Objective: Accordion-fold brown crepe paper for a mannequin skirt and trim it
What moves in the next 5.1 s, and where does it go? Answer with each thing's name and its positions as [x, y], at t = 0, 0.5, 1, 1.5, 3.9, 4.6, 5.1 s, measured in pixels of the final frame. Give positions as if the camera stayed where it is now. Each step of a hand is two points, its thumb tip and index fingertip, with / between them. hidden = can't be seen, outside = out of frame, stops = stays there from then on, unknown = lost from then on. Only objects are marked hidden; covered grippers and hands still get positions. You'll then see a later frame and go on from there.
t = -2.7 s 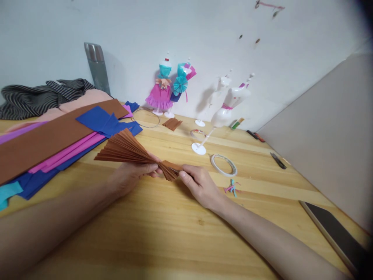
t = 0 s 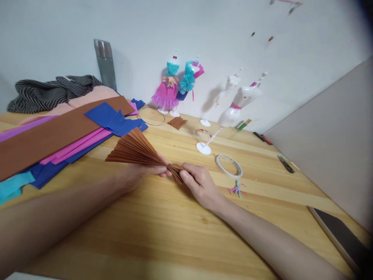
pleated brown crepe paper: [142, 152] [142, 150] [141, 149] [133, 145] [136, 174] [154, 225] [157, 222]
blue-handled thread snips: [181, 170] [191, 166] [204, 155] [197, 161] [197, 165] [194, 176] [199, 174]
left hand: [168, 167]/[169, 164] [167, 166]/[166, 161] [166, 166]/[165, 161] [158, 155]/[156, 149] [167, 158]/[165, 162] [167, 194]/[171, 192] [169, 193]/[178, 191]
right hand: [179, 170]/[182, 183] [185, 166]/[184, 155] [193, 157]/[190, 161] [197, 158]/[193, 175] [185, 167]/[197, 176] [181, 185]/[186, 190] [185, 183]/[196, 190]

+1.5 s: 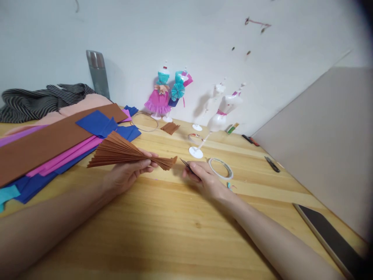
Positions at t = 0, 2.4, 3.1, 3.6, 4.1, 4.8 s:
pleated brown crepe paper: [125, 152] [128, 182] [147, 234] [149, 230] [151, 230] [145, 221]
blue-handled thread snips: [188, 166] [189, 170] [185, 182] [190, 179] [185, 185] [184, 189]
left hand: [151, 161]/[149, 156] [158, 165]/[158, 169] [159, 201]/[164, 199] [161, 199]/[170, 197] [172, 190]/[182, 192] [160, 175]/[165, 177]
right hand: [188, 163]/[185, 179] [177, 172]/[189, 181] [173, 191]/[178, 196] [176, 188]/[188, 195] [165, 191]/[182, 194] [174, 190]/[164, 185]

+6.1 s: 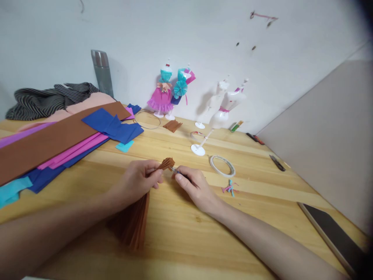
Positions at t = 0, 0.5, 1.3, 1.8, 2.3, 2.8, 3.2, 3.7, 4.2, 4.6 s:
left hand: [160, 173]/[161, 181] [158, 173]/[159, 180] [160, 174]/[161, 181] [160, 175]/[162, 182] [161, 176]/[161, 183] [160, 174]/[161, 180] [159, 175]/[162, 182] [154, 169]/[159, 172] [154, 169]/[161, 170] [154, 172]/[162, 168]
right hand: [174, 174]/[177, 185] [173, 174]/[176, 187] [174, 175]/[182, 187] [175, 176]/[183, 188] [173, 177]/[185, 190] [177, 174]/[176, 189] [178, 171]/[176, 187] [173, 175]/[175, 191] stops

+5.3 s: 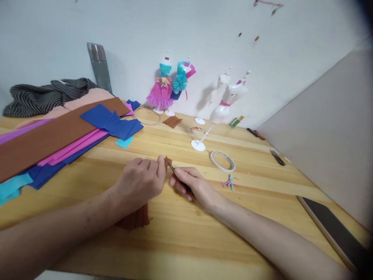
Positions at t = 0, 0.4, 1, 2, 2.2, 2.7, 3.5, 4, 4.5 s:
pleated brown crepe paper: [139, 216] [139, 219] [139, 223] [138, 223] [139, 222] [138, 222] [137, 221] [134, 218] [128, 207]
blue-handled thread snips: [179, 177] [181, 182] [182, 186] [181, 186] [181, 186] [181, 185] [181, 184] [182, 184] [182, 179]
right hand: [173, 167]/[172, 185] [174, 167]/[172, 185] [173, 169]/[170, 189] [173, 170]/[177, 188] [173, 170]/[177, 188] [174, 171]/[180, 189] [175, 169]/[179, 188] [175, 172]/[182, 190] [177, 167]/[181, 185]

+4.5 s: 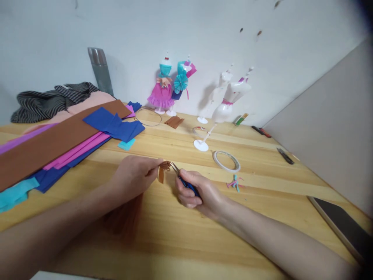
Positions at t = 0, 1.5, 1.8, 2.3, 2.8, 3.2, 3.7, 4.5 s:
pleated brown crepe paper: [131, 210] [133, 204] [138, 203] [138, 202] [135, 203] [135, 202] [139, 205] [139, 208]
blue-handled thread snips: [184, 181] [183, 180] [183, 180] [181, 175] [181, 171] [177, 172] stops
left hand: [155, 167]/[163, 166] [166, 175]/[167, 178] [166, 179]/[169, 182] [169, 176]/[172, 178] [167, 172]/[170, 173] [166, 170]/[167, 171] [169, 175]/[172, 175] [168, 182]/[172, 184]
right hand: [179, 169]/[183, 187] [176, 169]/[181, 187] [175, 171]/[179, 188] [178, 171]/[177, 186] [179, 167]/[177, 184] [176, 171]/[175, 187] [176, 169]/[176, 185] [176, 172]/[179, 188]

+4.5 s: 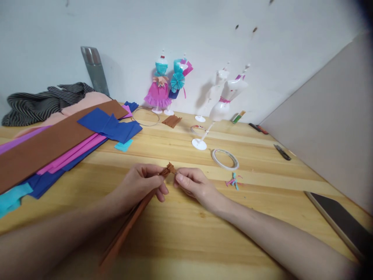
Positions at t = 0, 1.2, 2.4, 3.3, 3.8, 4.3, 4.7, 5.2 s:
pleated brown crepe paper: [138, 212] [135, 207] [140, 199] [137, 217] [124, 204] [147, 188] [151, 172] [148, 132]
blue-handled thread snips: [177, 174] [183, 167] [189, 161] [184, 165] [176, 149] [186, 144] [191, 139] [191, 139]
small brown paper offcut: hidden [172, 165] [135, 153] [135, 153] [135, 153] [135, 153] hidden hidden
left hand: [166, 183]/[171, 185] [165, 170]/[169, 168] [153, 155]/[153, 157] [163, 170]/[172, 175] [159, 162]/[168, 169] [174, 157]/[179, 143] [182, 149]/[190, 142] [169, 145]/[176, 137]
right hand: [174, 174]/[178, 189] [180, 172]/[188, 181] [182, 165]/[189, 171] [162, 177]/[167, 164] [155, 157]/[163, 157] [165, 150]/[171, 151] [173, 145]/[178, 146] [178, 140]/[188, 147]

